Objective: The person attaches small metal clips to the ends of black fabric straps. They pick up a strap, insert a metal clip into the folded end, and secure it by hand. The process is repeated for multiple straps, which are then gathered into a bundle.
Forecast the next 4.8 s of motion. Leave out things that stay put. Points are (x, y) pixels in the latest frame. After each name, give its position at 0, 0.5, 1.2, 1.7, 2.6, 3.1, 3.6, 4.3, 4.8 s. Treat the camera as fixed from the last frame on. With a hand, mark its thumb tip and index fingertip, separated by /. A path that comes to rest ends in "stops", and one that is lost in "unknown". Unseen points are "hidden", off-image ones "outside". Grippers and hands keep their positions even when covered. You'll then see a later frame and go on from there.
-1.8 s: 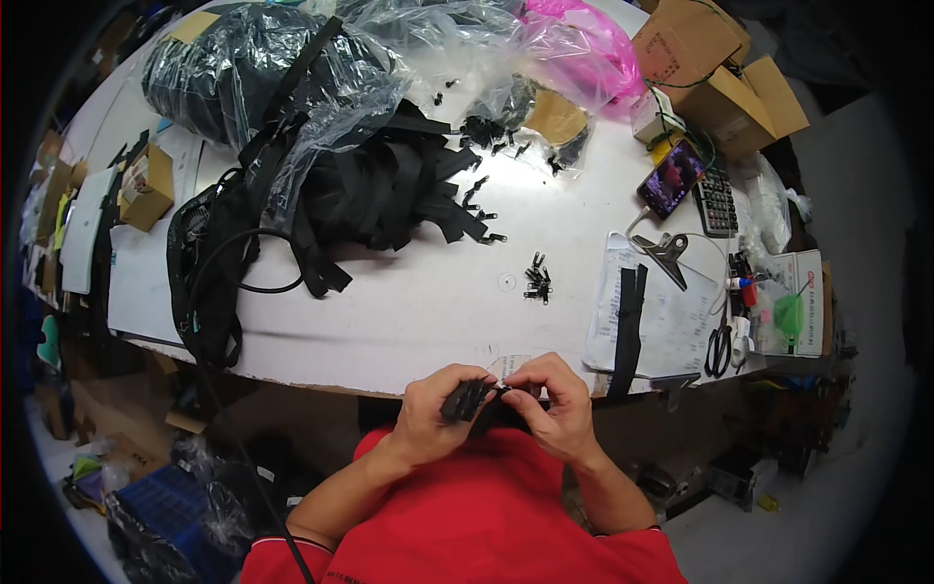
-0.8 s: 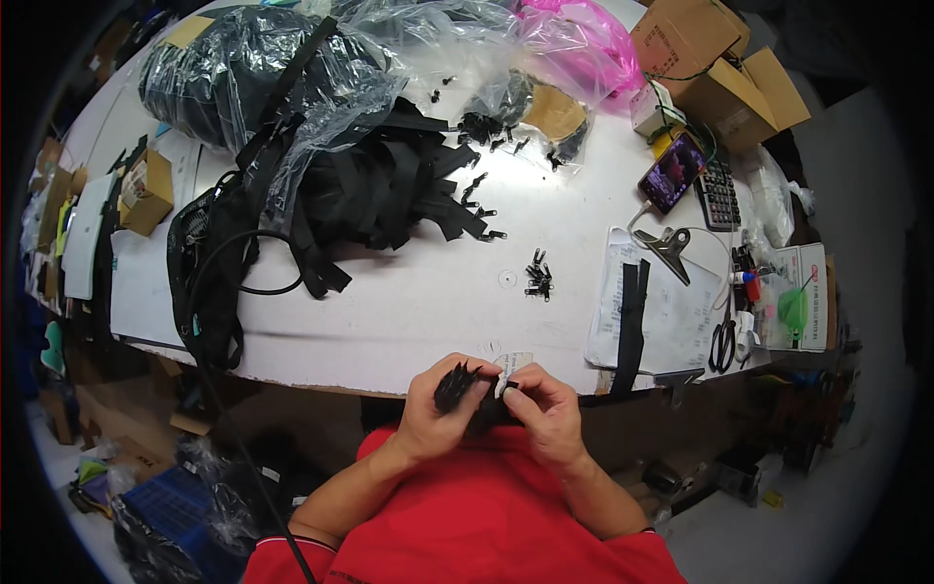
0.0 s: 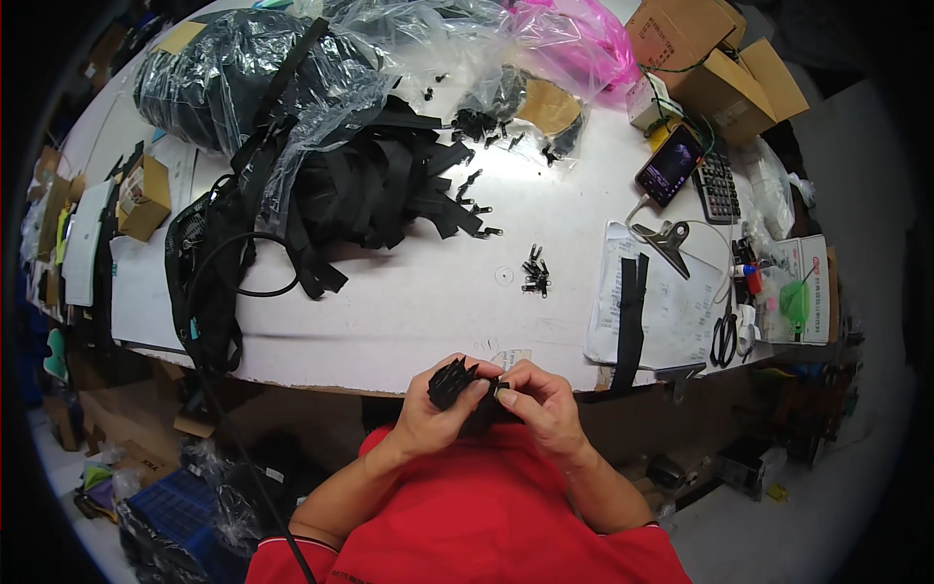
bundle of black fabric straps: (451, 384) (451, 384) (454, 399) (450, 392) (471, 377) (475, 406) (464, 393) (457, 385) (462, 395)
black fabric strap: (492, 394) (491, 390) (484, 394) (482, 397) (659, 324) stops
small black metal clip: hidden hidden hidden hidden hidden hidden (533, 285) (510, 364) (509, 382)
left hand: (486, 384)/(497, 377) (482, 384)/(491, 376) (474, 382)/(484, 374) (479, 386)/(477, 381) (496, 382)/(507, 373) (490, 393)/(497, 377) (484, 384)/(486, 376) stops
right hand: (501, 395)/(499, 394) (499, 391)/(499, 387) (482, 393)/(482, 391) (493, 390)/(497, 381) (514, 372)/(510, 344) (513, 386)/(517, 377) (547, 288)/(547, 278) (516, 375)/(515, 358) (515, 388)/(525, 364)

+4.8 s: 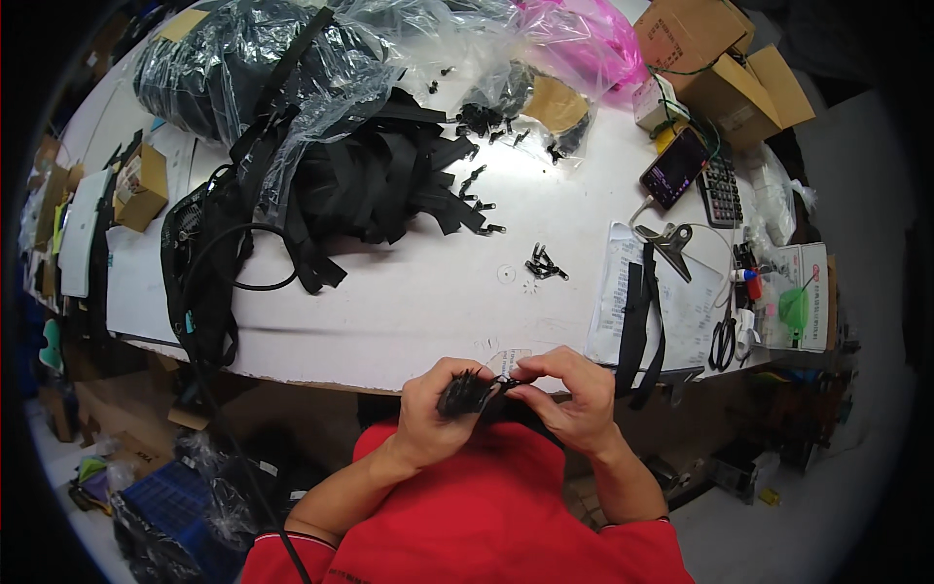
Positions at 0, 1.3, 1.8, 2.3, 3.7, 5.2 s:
bundle of black fabric straps: (461, 394) (449, 385) (447, 388) (463, 405) (429, 349) (429, 362)
black fabric strap: (495, 394) (493, 392) (493, 387) (495, 392) (635, 324) (635, 324)
black fabric strap: hidden hidden hidden hidden (503, 377) (473, 381)
left hand: (492, 390)/(484, 374) (483, 382)/(492, 373) (480, 381)/(490, 368) (470, 381)/(483, 370) (463, 351)/(474, 348) (466, 370)/(468, 359)
right hand: (515, 388)/(526, 365) (500, 393)/(498, 390) (492, 389)/(497, 386) (487, 388)/(491, 384) (525, 358)/(527, 346) (532, 322)/(528, 294)

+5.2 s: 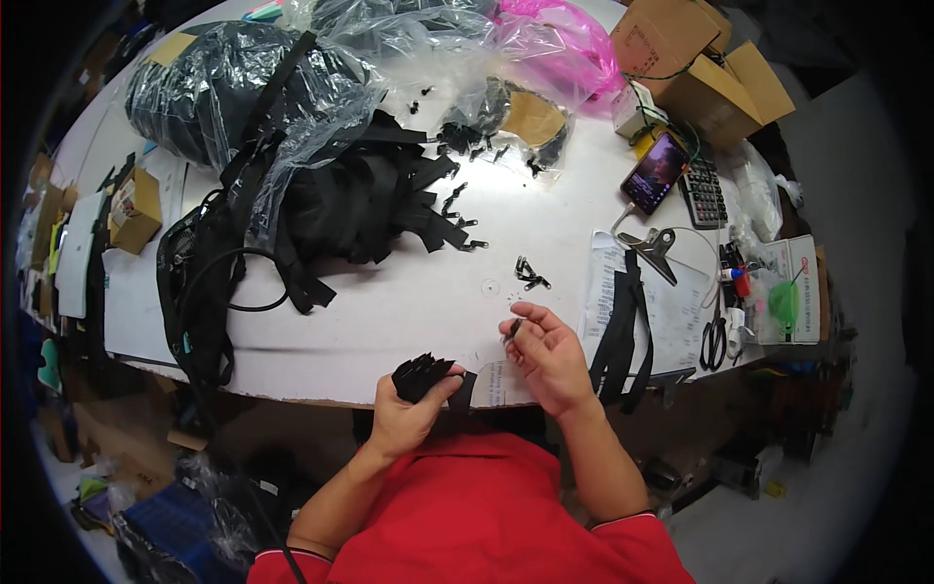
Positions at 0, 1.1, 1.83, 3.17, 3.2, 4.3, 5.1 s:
bundle of black fabric straps: (419, 377) (424, 392) (433, 396) (440, 385) (440, 384) (461, 406) (436, 385)
black fabric strap: (463, 393) (462, 400) (461, 406) (474, 408) (478, 409) (591, 338) (591, 338)
small black metal clip: (514, 328) (497, 389) (477, 390) (479, 402) (479, 402) hidden hidden
left hand: (455, 383)/(457, 372) (461, 388)/(467, 376) (462, 392)/(473, 382) (469, 390)/(468, 391) (469, 390)/(469, 390) (469, 391)/(477, 381) (471, 387)/(471, 375)
right hand: (517, 334)/(513, 307) (490, 400)/(492, 386) (480, 399)/(478, 397) (470, 415)/(479, 406) (468, 418)/(479, 412) (492, 390)/(488, 380) (508, 379)/(508, 364)

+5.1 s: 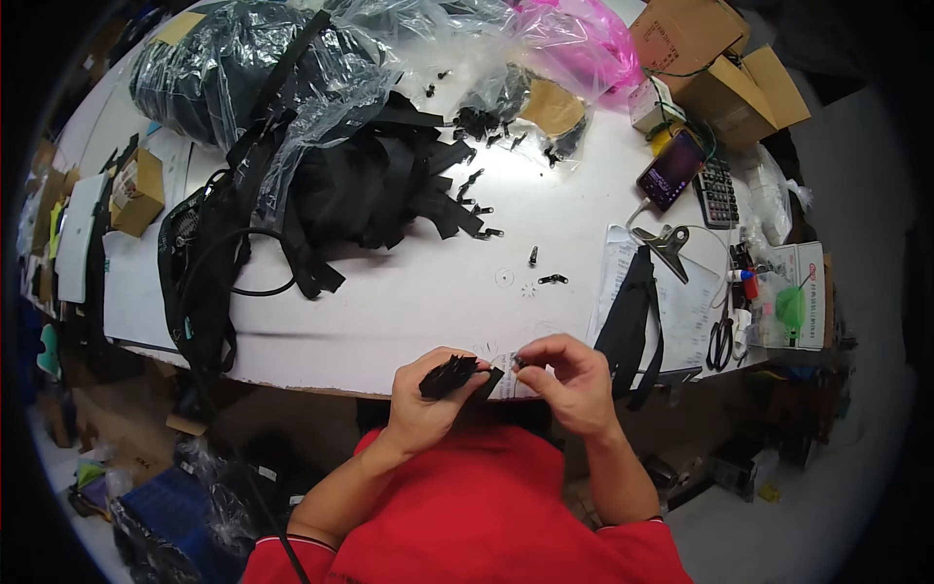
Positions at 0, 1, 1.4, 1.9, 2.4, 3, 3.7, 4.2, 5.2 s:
bundle of black fabric straps: (445, 377) (449, 387) (449, 388) (452, 392) (444, 389) (442, 377) (478, 388) (472, 406) (436, 375)
black fabric strap: (487, 385) (486, 393) (486, 396) (486, 390) (483, 390) (484, 399) (623, 317) stops
black fabric strap: hidden hidden hidden hidden hidden hidden hidden (493, 399) (480, 383)
small black metal clip: (518, 362) (499, 377) (492, 382) (491, 378) (486, 378) hidden hidden hidden hidden
small black metal clip: (556, 277) (556, 277) (556, 277) (556, 277) (556, 277) (556, 277) (556, 277) (556, 277) (575, 303)
left hand: (481, 379)/(482, 367) (479, 384)/(486, 368) (477, 385)/(489, 374) (475, 380)/(486, 369) (471, 380)/(479, 370) (474, 380)/(475, 382) (493, 395)/(515, 385) (487, 387)/(493, 377) (474, 376)/(476, 370)
right hand: (520, 372)/(520, 357) (497, 387)/(494, 383) (493, 392)/(490, 388) (485, 388)/(489, 385) (483, 389)/(489, 391) (480, 402)/(490, 391) (514, 376)/(510, 349) (506, 384)/(506, 371) (584, 308)/(567, 292)

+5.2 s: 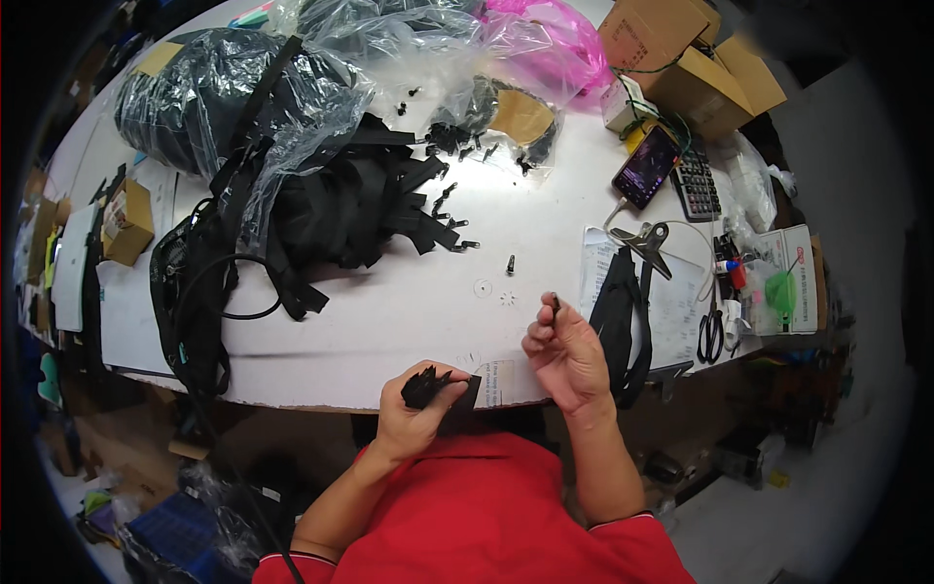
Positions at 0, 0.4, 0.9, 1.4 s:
bundle of black fabric straps: (423, 387) (432, 390) (445, 402) (426, 396)
small black metal clip: (555, 308) (502, 360) (488, 387) hidden
right hand: (564, 312)/(547, 298) (498, 377)/(502, 334) (489, 399)/(501, 349) (488, 407)/(494, 388)

